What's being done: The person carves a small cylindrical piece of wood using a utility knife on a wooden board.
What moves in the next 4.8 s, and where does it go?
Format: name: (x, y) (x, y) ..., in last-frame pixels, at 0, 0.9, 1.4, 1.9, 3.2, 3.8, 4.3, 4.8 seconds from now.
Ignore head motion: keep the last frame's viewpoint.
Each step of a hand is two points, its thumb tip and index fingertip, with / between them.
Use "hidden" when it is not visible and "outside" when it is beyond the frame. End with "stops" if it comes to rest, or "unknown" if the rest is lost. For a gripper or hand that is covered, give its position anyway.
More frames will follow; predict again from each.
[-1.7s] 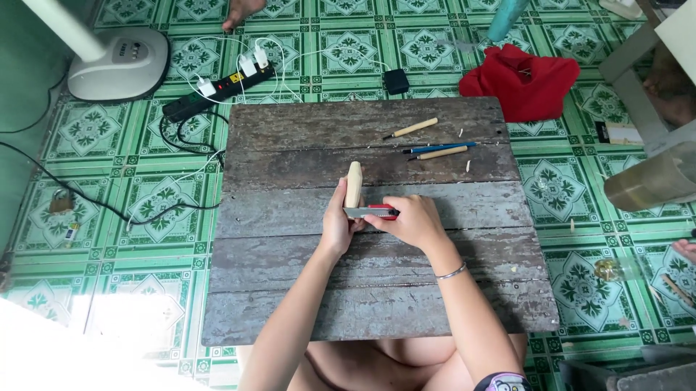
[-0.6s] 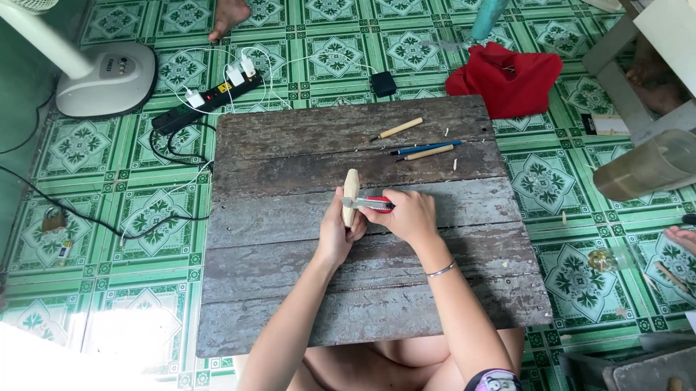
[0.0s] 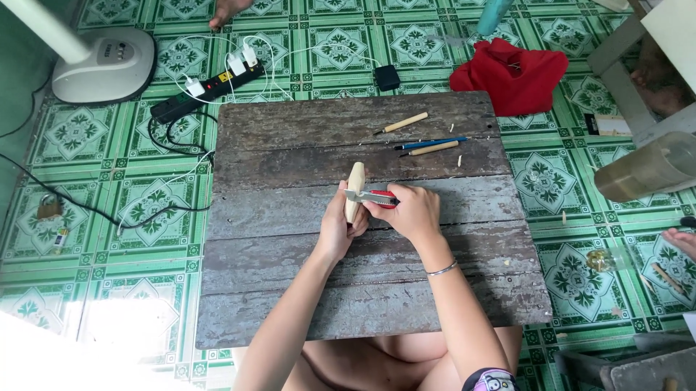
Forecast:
small pale cylindrical piece of wood: (355, 191) (342, 186) (344, 188) (349, 188) (350, 190) (352, 189) (357, 192) (368, 201)
red utility knife: (382, 198) (369, 210) (370, 210) (377, 205) (376, 209) (377, 204) (384, 200) (411, 181)
left hand: (336, 167)/(355, 219) (326, 170)/(356, 179) (327, 169)/(362, 187) (332, 162)/(355, 212) (336, 179)/(363, 180) (337, 169)/(359, 212) (342, 176)/(359, 219) (352, 189)/(375, 220)
right hand: (364, 207)/(389, 200) (353, 218)/(374, 208) (354, 221)/(380, 212) (359, 217)/(387, 210) (359, 217)/(386, 216) (360, 216)/(388, 209) (366, 209)/(394, 206) (392, 186)/(412, 198)

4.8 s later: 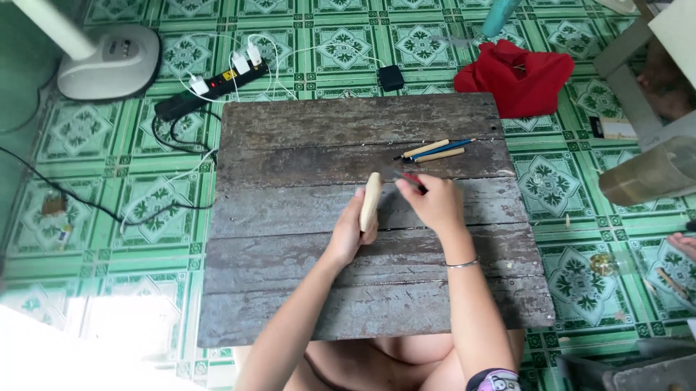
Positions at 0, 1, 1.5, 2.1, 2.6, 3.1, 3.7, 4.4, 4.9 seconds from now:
small pale cylindrical piece of wood: (371, 201) (349, 190) (358, 192) (364, 197) (351, 188) (351, 189) (351, 188) (352, 189) (362, 193)
red utility knife: (413, 181) (377, 208) (385, 202) (433, 172) (377, 208) (375, 210) (376, 211) (377, 208) (390, 196)
left hand: (355, 189)/(377, 221) (332, 170)/(369, 198) (339, 171)/(371, 205) (350, 185)/(374, 213) (336, 176)/(358, 198) (338, 172)/(366, 188) (335, 170)/(368, 195) (336, 167)/(357, 213) (345, 175)/(360, 220)
right hand: (394, 186)/(415, 199) (361, 219)/(387, 211) (367, 213)/(396, 208) (413, 177)/(426, 188) (361, 217)/(387, 216) (361, 219)/(386, 217) (363, 218)/(393, 220) (362, 217)/(390, 215) (371, 200)/(400, 205)

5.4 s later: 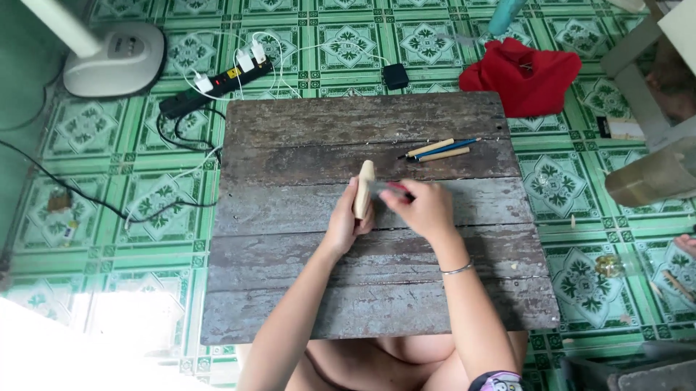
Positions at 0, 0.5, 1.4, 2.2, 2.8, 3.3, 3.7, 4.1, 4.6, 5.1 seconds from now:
small pale cylindrical piece of wood: (364, 189) (355, 187) (360, 188) (366, 191) (367, 191) (388, 207) (364, 191) (358, 191) stops
red utility knife: (399, 191) (377, 210) (382, 205) (391, 198) (393, 197) (447, 168) (412, 183) (386, 205) (382, 208) (379, 204)
left hand: (349, 181)/(372, 206) (338, 170)/(359, 207) (343, 171)/(361, 215) (350, 175)/(364, 218) (352, 175)/(363, 218) (375, 191)/(384, 228) (355, 184)/(377, 186) (345, 178)/(359, 167) stops
right hand: (381, 197)/(402, 204) (363, 218)/(385, 211) (365, 215)/(394, 211) (372, 208)/(399, 203) (374, 206)/(399, 199) (428, 164)/(445, 184) (395, 184)/(416, 189) (372, 210)/(396, 212) (366, 217)/(391, 211) (367, 212)/(390, 204)

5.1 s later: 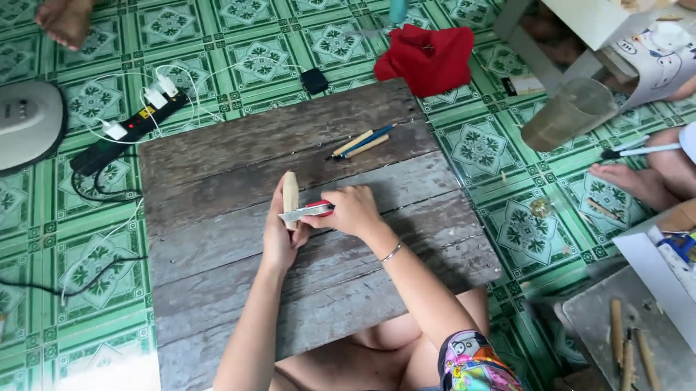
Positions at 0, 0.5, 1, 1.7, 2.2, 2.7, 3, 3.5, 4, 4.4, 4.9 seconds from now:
small pale cylindrical piece of wood: (290, 200) (311, 215) (288, 201) (291, 201) (294, 202) (299, 204) (299, 204) (293, 204) (290, 206) (284, 204) (283, 202)
red utility knife: (316, 209) (354, 158) (317, 217) (320, 213) (324, 211) (327, 203) (327, 202) (322, 204) (318, 206) stops
left hand: (277, 194)/(286, 175) (290, 201)/(304, 183) (270, 195)/(281, 175) (273, 194)/(287, 176) (275, 195)/(290, 176) (281, 196)/(296, 178) (281, 196)/(296, 178) (278, 194)/(293, 178) (274, 193)/(286, 173) (270, 191)/(283, 172) (267, 190)/(280, 171)
right hand: (304, 219)/(328, 206) (334, 167)/(354, 179) (303, 229)/(331, 221) (304, 225)/(334, 214) (308, 224)/(335, 211) (310, 216)/(340, 207) (310, 216)/(340, 206) (308, 221)/(329, 209) (303, 221)/(330, 203) (311, 220)/(314, 200) (310, 214)/(315, 196)

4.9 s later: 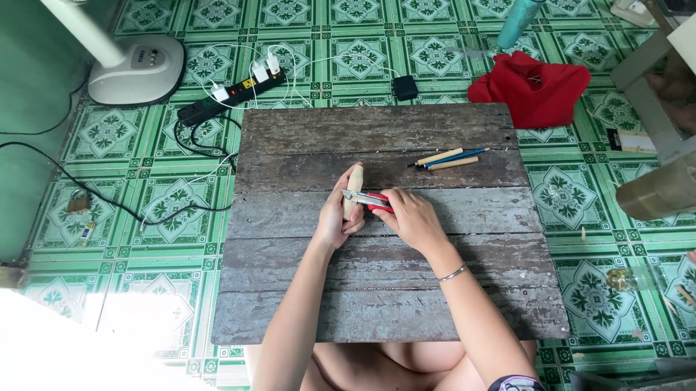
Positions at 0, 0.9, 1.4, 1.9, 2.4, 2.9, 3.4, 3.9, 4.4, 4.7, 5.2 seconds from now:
small pale cylindrical piece of wood: (352, 192) (356, 195) (360, 196) (363, 197) (369, 199) (370, 200) (371, 200) (371, 205) (373, 199) (373, 199) (375, 205)
red utility knife: (378, 201) (382, 202) (381, 203) (386, 204) (391, 203) (394, 203) (394, 203) (398, 205) (397, 202) (397, 201) (415, 191)
left hand: (342, 177)/(357, 162) (343, 181)/(356, 164) (347, 182)/(359, 164) (352, 184)/(364, 168) (355, 186)/(369, 171) (358, 187)/(371, 171) (356, 186)/(371, 169) (359, 186)/(376, 173) (357, 187)/(373, 171) (358, 184)/(376, 167) (362, 189)/(377, 172)
right hand: (374, 210)/(382, 194) (368, 214)/(390, 204) (368, 210)/(389, 200) (370, 211)/(392, 196) (373, 212)/(398, 195) (377, 210)/(401, 195) (377, 210)/(400, 195) (378, 212)/(403, 195) (378, 208)/(401, 199) (384, 200)/(399, 220) (385, 203)/(392, 192)

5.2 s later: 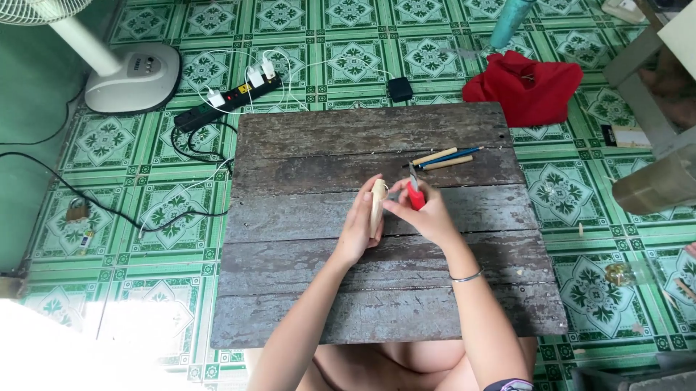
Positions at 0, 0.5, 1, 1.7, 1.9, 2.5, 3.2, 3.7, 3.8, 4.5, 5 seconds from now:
small pale cylindrical piece of wood: (376, 207) (373, 206) (374, 207) (375, 208) (376, 209) (364, 203) (351, 199) stops
red utility knife: (415, 193) (408, 195) (410, 194) (412, 194) (420, 191) (408, 193) (375, 219) stops
left hand: (363, 192)/(378, 175) (362, 191)/(377, 176) (364, 191)/(380, 178) (367, 191)/(386, 181) (368, 192)/(389, 181) (364, 188)/(373, 172) (343, 184)/(359, 168) stops
right hand: (386, 205)/(393, 194) (382, 203)/(384, 198) (386, 199)/(389, 198) (391, 199)/(393, 199) (398, 193)/(398, 197) (389, 199)/(404, 169) (363, 222)/(379, 223) stops

